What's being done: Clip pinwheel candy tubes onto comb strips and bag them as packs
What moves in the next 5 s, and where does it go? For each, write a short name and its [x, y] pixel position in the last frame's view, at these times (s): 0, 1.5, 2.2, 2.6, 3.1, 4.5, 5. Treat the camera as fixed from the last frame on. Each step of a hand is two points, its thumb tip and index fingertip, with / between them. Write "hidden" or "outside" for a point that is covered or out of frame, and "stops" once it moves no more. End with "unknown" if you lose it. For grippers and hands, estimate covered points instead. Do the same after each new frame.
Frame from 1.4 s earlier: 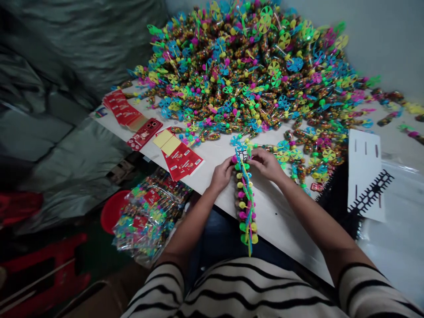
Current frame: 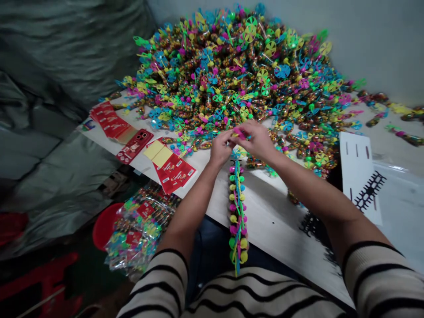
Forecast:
comb strip filled with pinwheel candy tubes: [237, 212] [238, 214] [239, 209] [239, 209] [243, 217] [248, 215] [243, 208]
white slotted card: [358, 175] [358, 175] [327, 194] [308, 206] [284, 244] [246, 170] [245, 165]
clear plastic bag: [401, 212] [401, 212] [401, 212] [401, 212] [401, 212] [401, 212] [383, 219]
pinwheel candy tube with pink cap: [237, 135] [235, 171] hidden hidden hidden hidden hidden
left hand: [238, 139]/[239, 134] [228, 170]/[231, 158] [214, 191]/[219, 189] [224, 197]/[226, 188] [240, 220]/[230, 197] [236, 215]/[229, 191] [238, 220]/[232, 196]
right hand: [234, 137]/[233, 133] [260, 164]/[258, 155] unknown

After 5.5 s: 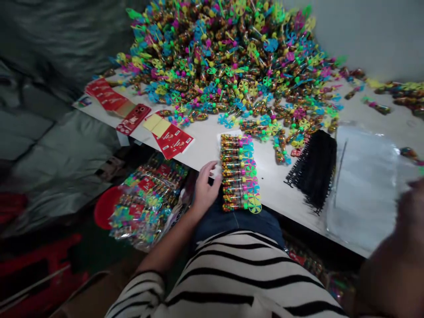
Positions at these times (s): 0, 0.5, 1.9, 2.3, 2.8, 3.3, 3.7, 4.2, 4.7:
white slotted card: [229, 135] [223, 128] stops
clear plastic bag: [371, 185] [229, 157] [175, 69] [202, 103] outside [224, 98] [231, 95] [238, 104] [235, 111]
left hand: [224, 176]/[220, 162] [217, 150]/[227, 144] [171, 77]/[179, 95] [205, 108]/[187, 115] [156, 31]/[159, 56] [216, 137]/[217, 140] [218, 130]/[215, 133] [219, 137]/[221, 138] [218, 142]/[221, 140]
right hand: [387, 171]/[366, 163] [251, 160]/[248, 159] [222, 115]/[228, 116] [248, 116]/[249, 118] [261, 55]/[257, 50] [242, 132]/[242, 131] [244, 129]/[249, 127] [255, 144]/[254, 143] [249, 139]/[248, 134]

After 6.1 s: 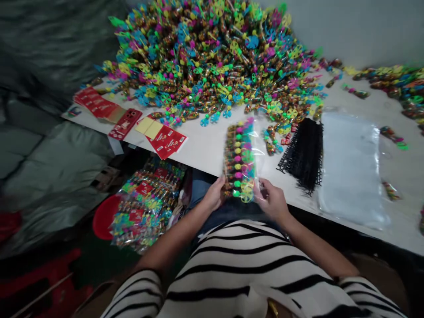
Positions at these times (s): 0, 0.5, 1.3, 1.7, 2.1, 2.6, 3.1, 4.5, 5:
comb strip filled with pinwheel candy tubes: [240, 161] [219, 135] [222, 147] [226, 146] [226, 146] [226, 146] [226, 146] [216, 145] [232, 158]
white slotted card: hidden [297, 207] [330, 142] stops
clear plastic bag: [242, 159] [217, 141] [223, 157] [225, 159] [220, 165] [218, 167] [224, 161] [211, 145] [226, 159]
left hand: [230, 175]/[235, 173] [240, 160]/[249, 158] [237, 180]/[237, 170] [222, 184]/[211, 174] [220, 202]/[220, 212] [220, 201]/[219, 212] [207, 196]/[212, 204] [213, 164]/[213, 171] [165, 140]/[158, 141]
right hand: [251, 187]/[249, 181] [329, 255]/[310, 242] [247, 181]/[251, 164] [262, 192]/[263, 179] [222, 210]/[223, 208] [221, 215]/[224, 218] [290, 222]/[295, 228] [227, 176]/[226, 159] [268, 163]/[262, 162]

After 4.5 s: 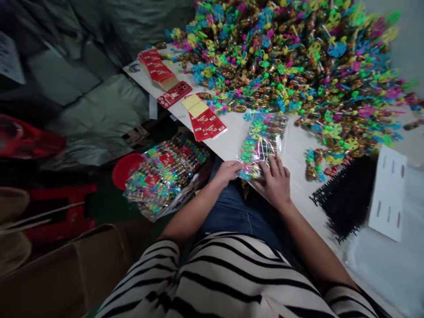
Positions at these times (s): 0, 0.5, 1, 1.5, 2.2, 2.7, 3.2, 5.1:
comb strip filled with pinwheel candy tubes: [263, 146] [276, 167] [299, 162] [299, 162] [299, 162] [299, 162] [299, 162] hidden
clear plastic bag: [263, 146] [275, 166] [299, 162] [299, 162] [299, 162] [299, 162] [299, 162] hidden
yellow backing strip with red labels: [203, 116] [200, 114] [195, 109] [251, 145] [252, 150] [251, 150] [220, 147] hidden
red label sticker: [205, 119] [204, 119] [197, 112] [254, 155] [259, 162] [256, 164] [255, 186] hidden
left hand: [248, 163]/[244, 169] [206, 120]/[198, 119] [196, 110]/[191, 109] [258, 147]/[256, 144] [259, 146]/[259, 147] [257, 147]/[258, 149] [225, 125]/[223, 128] [328, 206]/[321, 197]
right hand: [255, 180]/[261, 163] [310, 186]/[301, 181] unknown

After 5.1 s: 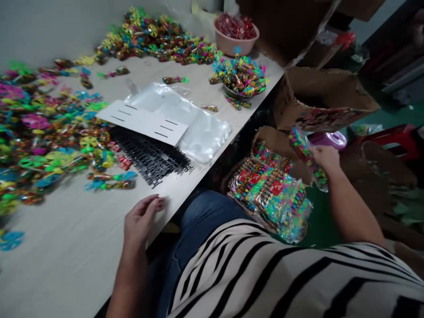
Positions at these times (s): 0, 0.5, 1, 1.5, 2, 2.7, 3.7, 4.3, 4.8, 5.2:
white slotted card: [142, 122] [142, 122] [142, 122] [142, 122] [154, 130] [150, 132] stops
black comb strip: hidden hidden hidden hidden [178, 150] [107, 215] [108, 234] [103, 232] [105, 239] [90, 244]
candy tube with green cap and blue pinwheel: hidden hidden hidden hidden [104, 198] [104, 198] [113, 199] [112, 255] [111, 245] [131, 246]
left hand: [158, 200]/[156, 197] [157, 197]/[151, 195] [158, 195]/[153, 196] [146, 208]/[146, 206] [142, 217]/[146, 213] [106, 241]/[117, 230] [101, 269]/[104, 267] [90, 267]/[109, 267] [91, 272]/[119, 264] [87, 265]/[111, 262]

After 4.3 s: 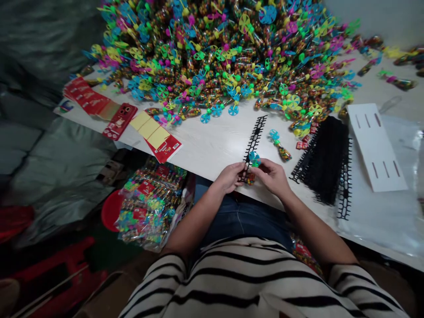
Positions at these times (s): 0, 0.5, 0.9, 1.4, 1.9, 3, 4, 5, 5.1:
black comb strip: [254, 147] [248, 149] [245, 142] [246, 137] [293, 124] [242, 141] [239, 145] stops
candy tube with green cap and blue pinwheel: [252, 168] [257, 163] [254, 175] [251, 178] [293, 169] [246, 170] [243, 176] stops
candy tube with green cap and blue pinwheel: [280, 147] [280, 147] [280, 147] [280, 147] [278, 149] [238, 169] [235, 176] stops
candy tube with yellow cap and blue pinwheel: hidden hidden hidden hidden hidden hidden hidden [240, 76] [229, 85]
left hand: [250, 162]/[246, 170] [246, 164]/[246, 175] [249, 158]/[248, 170] [251, 159]/[248, 172] [271, 152]/[273, 145] [237, 173]/[239, 169] [205, 110]/[214, 107] [242, 77]/[243, 76] [236, 87]/[233, 88]
right hand: [252, 170]/[250, 164] [255, 164]/[255, 161] [248, 182]/[255, 175] [244, 182]/[250, 177] [283, 174]/[287, 169] [238, 177]/[241, 169] [240, 100]/[233, 96] [260, 118]/[260, 121] [264, 125]/[264, 126]

